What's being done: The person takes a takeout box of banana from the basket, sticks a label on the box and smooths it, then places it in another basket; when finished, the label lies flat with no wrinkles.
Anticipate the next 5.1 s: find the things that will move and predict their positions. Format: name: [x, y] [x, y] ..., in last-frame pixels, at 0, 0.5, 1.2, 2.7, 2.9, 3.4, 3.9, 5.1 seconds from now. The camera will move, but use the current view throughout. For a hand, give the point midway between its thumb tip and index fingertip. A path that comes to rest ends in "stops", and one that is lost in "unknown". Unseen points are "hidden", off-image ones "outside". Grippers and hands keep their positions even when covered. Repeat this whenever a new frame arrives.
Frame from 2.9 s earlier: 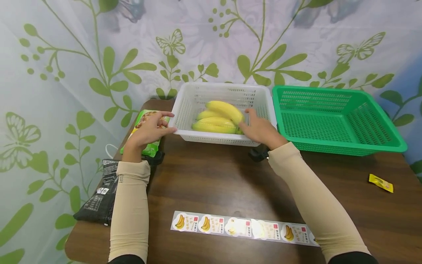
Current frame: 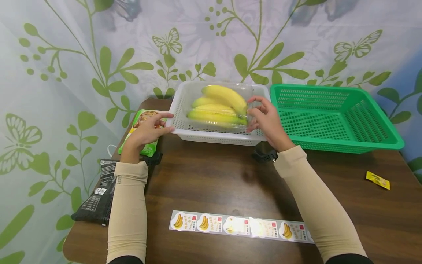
clear plastic box of bananas: [218, 106] [222, 102] [238, 119] [254, 174] [256, 179] [259, 180] [260, 177] [260, 175]
right hand: [252, 105] [262, 101] [288, 120] [297, 180] [299, 184] [300, 184] [298, 182] [313, 175]

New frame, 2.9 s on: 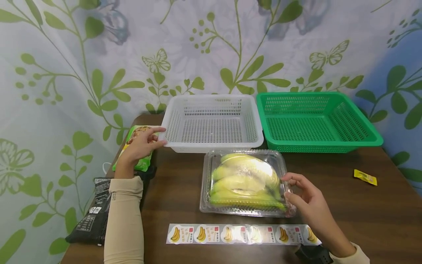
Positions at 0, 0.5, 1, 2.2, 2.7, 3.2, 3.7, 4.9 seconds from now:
left hand: [167, 135] [167, 136] [168, 135] [168, 130] [173, 162] [180, 223] [179, 232] [179, 235]
right hand: [287, 185] [289, 185] [287, 184] [300, 175] [298, 171] [301, 172] [292, 174] [290, 178]

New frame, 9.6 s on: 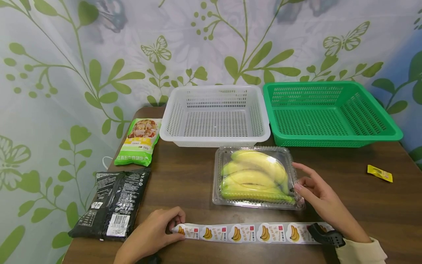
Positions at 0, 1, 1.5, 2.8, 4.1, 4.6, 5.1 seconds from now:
strip of banana labels: [256, 232] [259, 233] [259, 231] [260, 228] [252, 220] [252, 220] [255, 225]
banana sticker label: [187, 232] [189, 233] [190, 231] [192, 223] [187, 206] [187, 208] [188, 217]
left hand: [187, 233] [190, 235] [190, 235] [192, 224] [184, 202] [184, 206] [186, 213]

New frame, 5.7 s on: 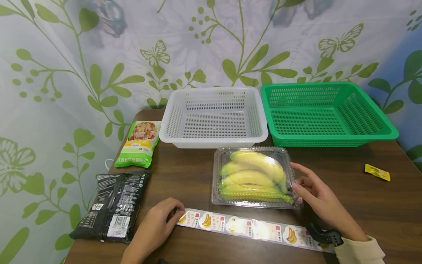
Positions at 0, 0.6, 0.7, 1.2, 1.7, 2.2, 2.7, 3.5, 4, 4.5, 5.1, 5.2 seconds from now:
strip of banana labels: [254, 229] [243, 226] stops
banana sticker label: [188, 218] [176, 215] [173, 217] [192, 196] [215, 176] [245, 165] [251, 169] [248, 165] stops
left hand: [186, 213] [173, 210] [171, 212] [181, 197] [211, 179] [240, 169] [250, 168] [245, 164] [245, 164] [243, 164] [234, 157] [231, 158]

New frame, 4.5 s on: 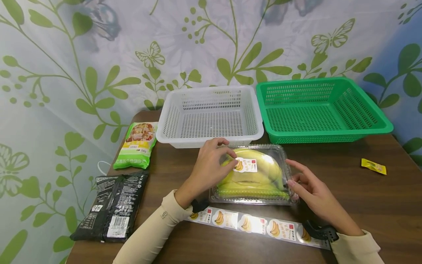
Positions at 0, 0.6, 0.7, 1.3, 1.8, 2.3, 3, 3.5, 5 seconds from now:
clear plastic box of bananas: [251, 174] [251, 174] [251, 174] [251, 174] [251, 174] [252, 174] [252, 175] [259, 180] [316, 147]
banana sticker label: [245, 165] [244, 166] [244, 166] [244, 166] [244, 166] [244, 166] [244, 166] [252, 170] [304, 133]
left hand: [240, 162] [230, 156] [227, 157] [220, 168] [221, 172] [223, 173] [223, 173] [228, 176] [272, 138]
right hand: [292, 171] [292, 172] [291, 172] [310, 165] [340, 150] [390, 134] [389, 126] stops

